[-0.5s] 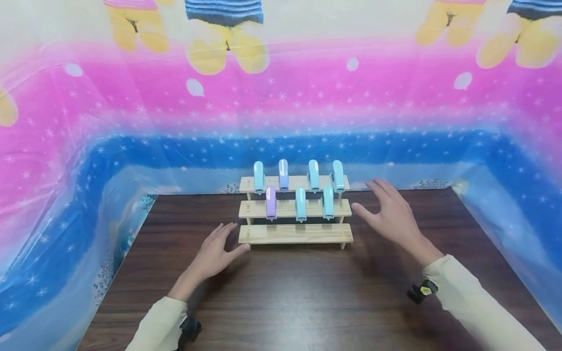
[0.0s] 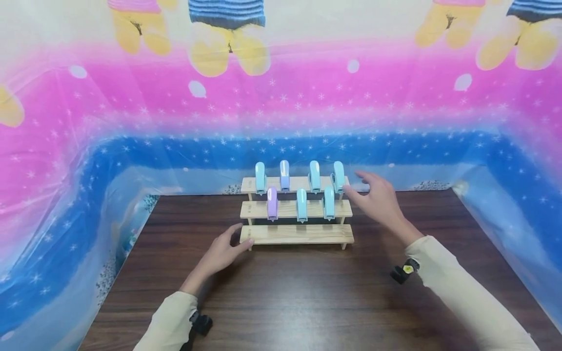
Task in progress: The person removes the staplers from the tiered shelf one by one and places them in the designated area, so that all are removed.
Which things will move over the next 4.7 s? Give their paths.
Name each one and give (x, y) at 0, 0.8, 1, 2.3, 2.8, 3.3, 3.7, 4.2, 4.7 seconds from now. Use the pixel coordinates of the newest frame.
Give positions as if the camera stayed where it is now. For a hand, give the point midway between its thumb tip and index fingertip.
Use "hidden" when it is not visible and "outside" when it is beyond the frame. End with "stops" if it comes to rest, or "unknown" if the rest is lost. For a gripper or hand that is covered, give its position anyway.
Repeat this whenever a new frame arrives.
light blue mini stapler: (339, 176) (339, 176) (339, 176) (371, 188) (372, 203) (367, 214) stops
right hand: (339, 178) (329, 178) (329, 179) (361, 189) (363, 202) (359, 212) (357, 216) (358, 216) (363, 211)

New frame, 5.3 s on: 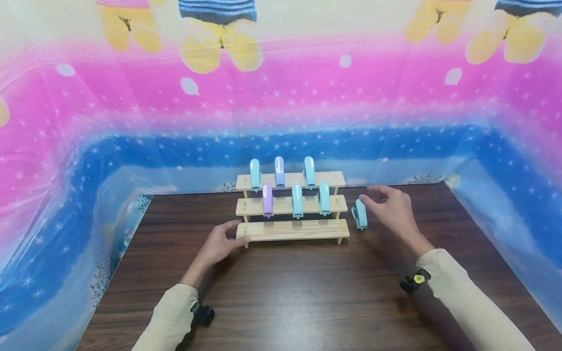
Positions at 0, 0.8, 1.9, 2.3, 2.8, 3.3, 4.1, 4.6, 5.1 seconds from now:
light blue mini stapler: (309, 172) (309, 172) (309, 172) (310, 172) (310, 172) (310, 171) (325, 160) (342, 164) (361, 170)
right hand: (354, 190) (330, 175) (303, 173) (302, 175) (301, 175) (301, 175) (316, 165) (333, 169) (350, 174)

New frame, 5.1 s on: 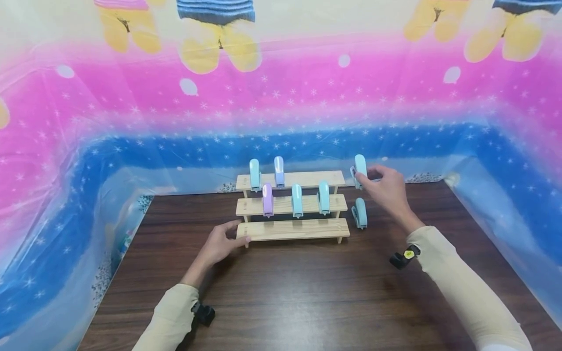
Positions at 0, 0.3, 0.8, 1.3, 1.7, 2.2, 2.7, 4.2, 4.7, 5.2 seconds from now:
light blue mini stapler: (360, 170) (369, 177) (375, 187) (377, 199) (378, 206) (376, 212) stops
right hand: (350, 173) (359, 178) (367, 187) (370, 198) (371, 205) (369, 210) (368, 210) (352, 179) (328, 173) (307, 172)

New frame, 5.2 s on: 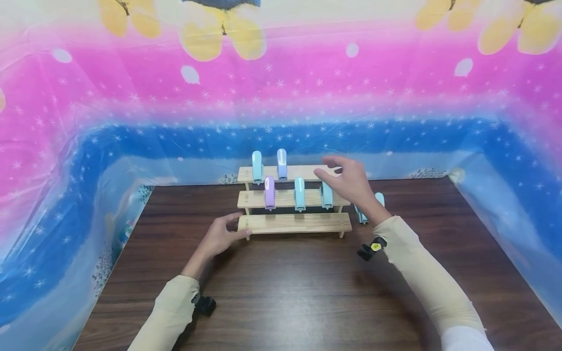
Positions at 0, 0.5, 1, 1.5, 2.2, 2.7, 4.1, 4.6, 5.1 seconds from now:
lavender-blue mini stapler: (282, 164) (282, 164) (282, 164) (282, 164) (281, 164) (282, 164) (306, 153) (326, 154) (344, 158)
right hand: (310, 166) (292, 164) (282, 167) (276, 168) (274, 171) (275, 170) (298, 159) (316, 160) (334, 163)

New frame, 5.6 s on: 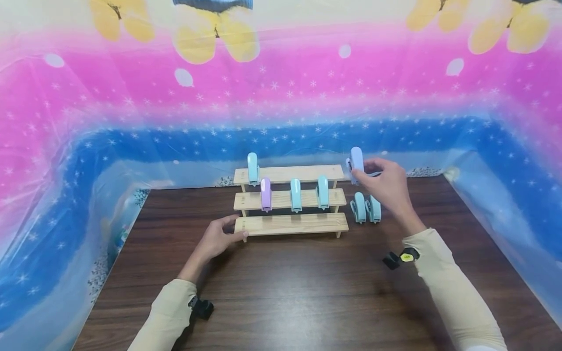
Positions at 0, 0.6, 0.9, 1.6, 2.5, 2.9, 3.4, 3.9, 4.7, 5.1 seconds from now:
lavender-blue mini stapler: (357, 164) (376, 171) (385, 176) (393, 187) (390, 203) (389, 207) stops
right hand: (346, 168) (366, 174) (375, 178) (384, 187) (382, 202) (380, 205) (383, 202) (381, 187) (361, 175) (346, 174)

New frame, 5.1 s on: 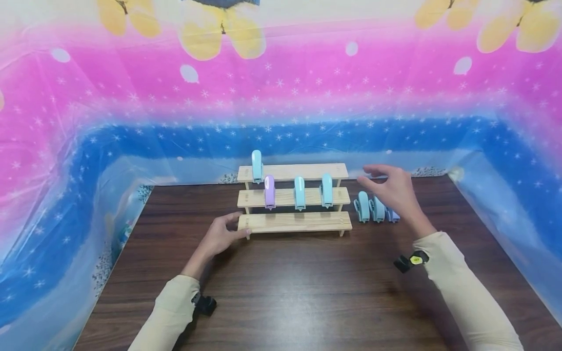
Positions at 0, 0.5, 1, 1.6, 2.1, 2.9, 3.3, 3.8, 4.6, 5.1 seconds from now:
right hand: (350, 173) (333, 168) (309, 164) (285, 162) (267, 164) (254, 166) stops

